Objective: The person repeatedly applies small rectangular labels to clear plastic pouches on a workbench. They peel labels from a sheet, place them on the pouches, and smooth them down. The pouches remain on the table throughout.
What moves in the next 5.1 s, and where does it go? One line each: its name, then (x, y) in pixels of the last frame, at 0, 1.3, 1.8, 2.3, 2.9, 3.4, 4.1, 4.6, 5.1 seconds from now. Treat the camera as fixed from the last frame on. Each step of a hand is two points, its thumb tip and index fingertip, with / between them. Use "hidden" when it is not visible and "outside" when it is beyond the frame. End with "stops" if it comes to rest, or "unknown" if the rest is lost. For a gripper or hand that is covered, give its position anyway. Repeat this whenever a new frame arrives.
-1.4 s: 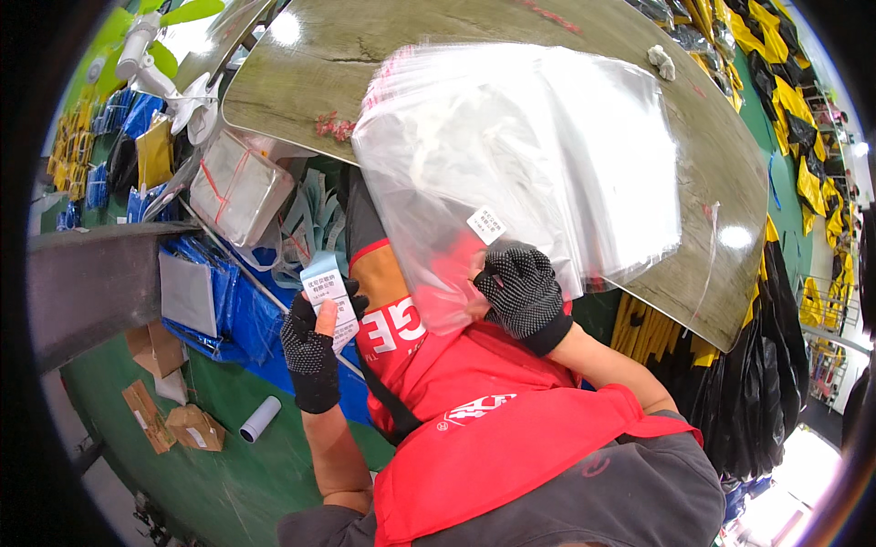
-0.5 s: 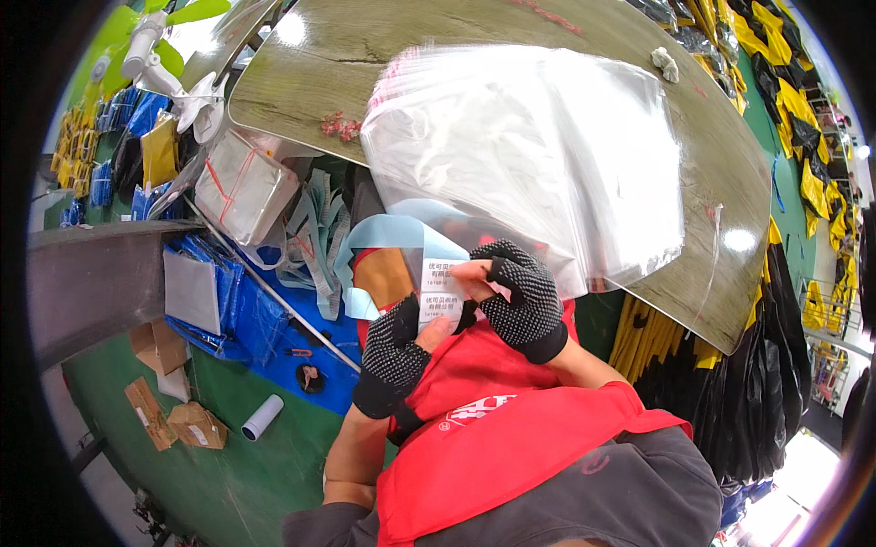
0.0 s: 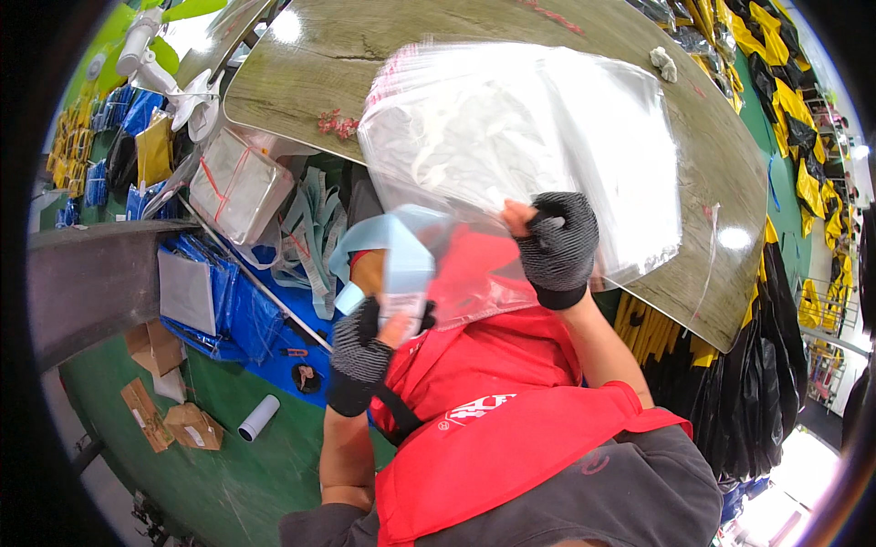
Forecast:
label strip with blue backing: (404, 280) (441, 279) (320, 285) (337, 287) (452, 286) (434, 286) (414, 280) (229, 308) (382, 264)
clear plastic pouch: hidden (466, 193) (466, 193) (465, 195) (614, 169) (614, 169) (614, 169) (614, 169) hidden
clear plastic pouch: hidden hidden hidden hidden (464, 188) (464, 188) (464, 188) (461, 198) (619, 175)
small white label: (401, 306) (445, 282) (487, 223) (489, 220) hidden hidden hidden hidden hidden
small white label: hidden (440, 312) (314, 280) (335, 280) (456, 289) (440, 285) (468, 226) (492, 225) hidden
small white label: hidden hidden hidden hidden hidden (441, 312) (306, 309) (222, 303) (384, 254)
left hand: (398, 316)/(401, 296) (440, 321)/(446, 299) (316, 292)/(320, 279) (334, 289)/(341, 266) (447, 299)/(454, 282) (437, 321)/(438, 311) (380, 307)/(385, 303) (211, 317)/(214, 299) (374, 252)/(388, 249)
right hand: (497, 229)/(504, 225) (462, 297)/(461, 277) (493, 249)/(499, 232) (503, 275)/(500, 269) (507, 284)/(517, 245) (457, 310)/(458, 285) (481, 237)/(485, 234) (494, 280)/(499, 269) (656, 276)/(667, 255)

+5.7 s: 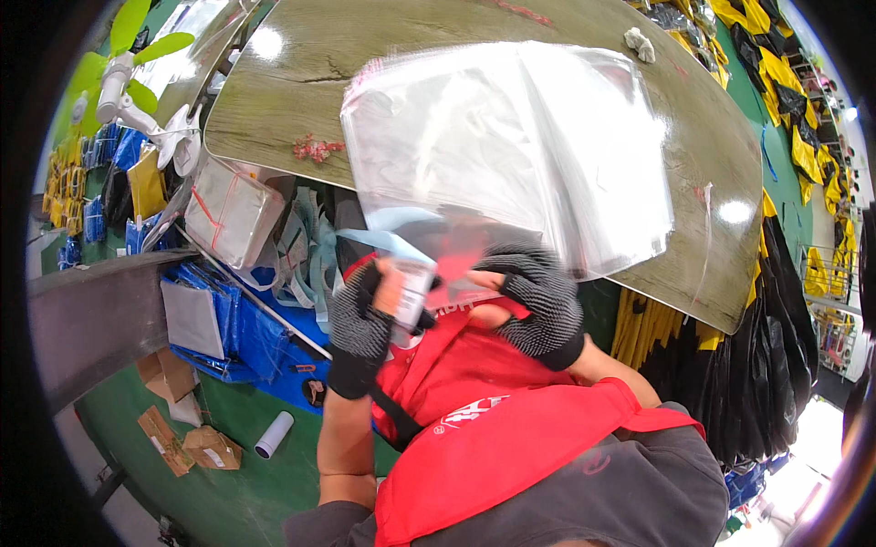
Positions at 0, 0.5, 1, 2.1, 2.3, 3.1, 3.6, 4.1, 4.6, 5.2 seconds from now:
label strip with blue backing: (408, 283) (416, 278) (410, 292) (352, 277) (395, 260) (378, 255) (403, 253) (358, 291) (281, 314) (392, 311)
clear plastic pouch: (452, 181) (452, 181) (452, 181) (451, 184) (450, 182) (495, 170) (606, 152) stops
small white label: (412, 278) (421, 282) (416, 296) (478, 202) (471, 202) (521, 185) hidden hidden hidden hidden
left hand: (388, 268)/(400, 259) (422, 318)/(424, 302) (422, 318)/(421, 308) (340, 273)/(363, 262) (378, 260)/(393, 250) (361, 254)/(387, 243) (434, 307)/(398, 254) (357, 317)/(349, 317) (306, 350)/(300, 341) (403, 331)/(396, 310)
right hand: (474, 309)/(476, 255) (437, 315)/(437, 273) (436, 297)/(438, 280) (489, 256)/(503, 247) (469, 306)/(476, 251) (605, 232)/(600, 224) (424, 284)/(423, 235) (372, 292)/(360, 234) (295, 318)/(292, 275) (510, 376)/(506, 362)

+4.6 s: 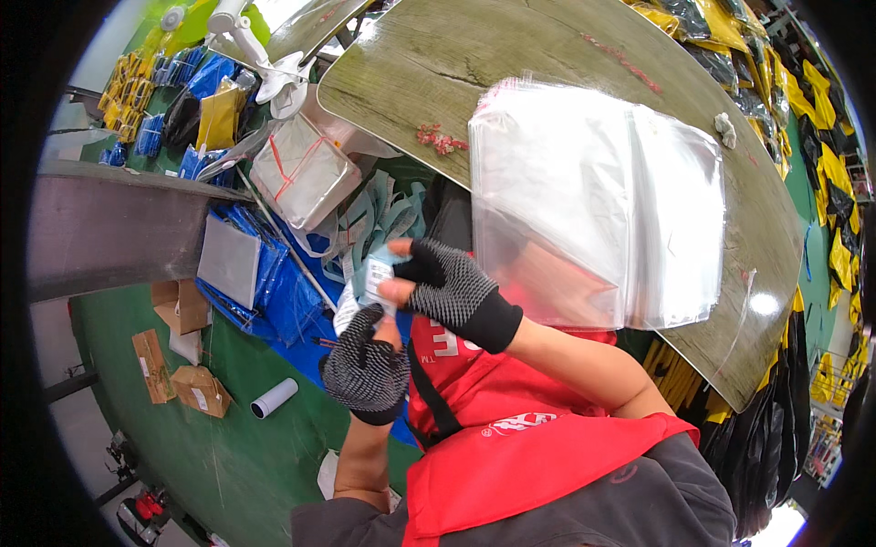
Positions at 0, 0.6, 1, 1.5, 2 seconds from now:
label strip with blue backing: (372, 284) (475, 312) (520, 318) (517, 344) (513, 322)
left hand: (384, 326)/(384, 315) (483, 333)/(476, 313) (552, 360)/(546, 333) (545, 390)/(554, 373) (552, 372)/(541, 358)
right hand: (393, 292)/(393, 252) (561, 396)/(561, 383) (568, 419)/(571, 394) (569, 401)/(582, 372) (574, 414)/(577, 390)

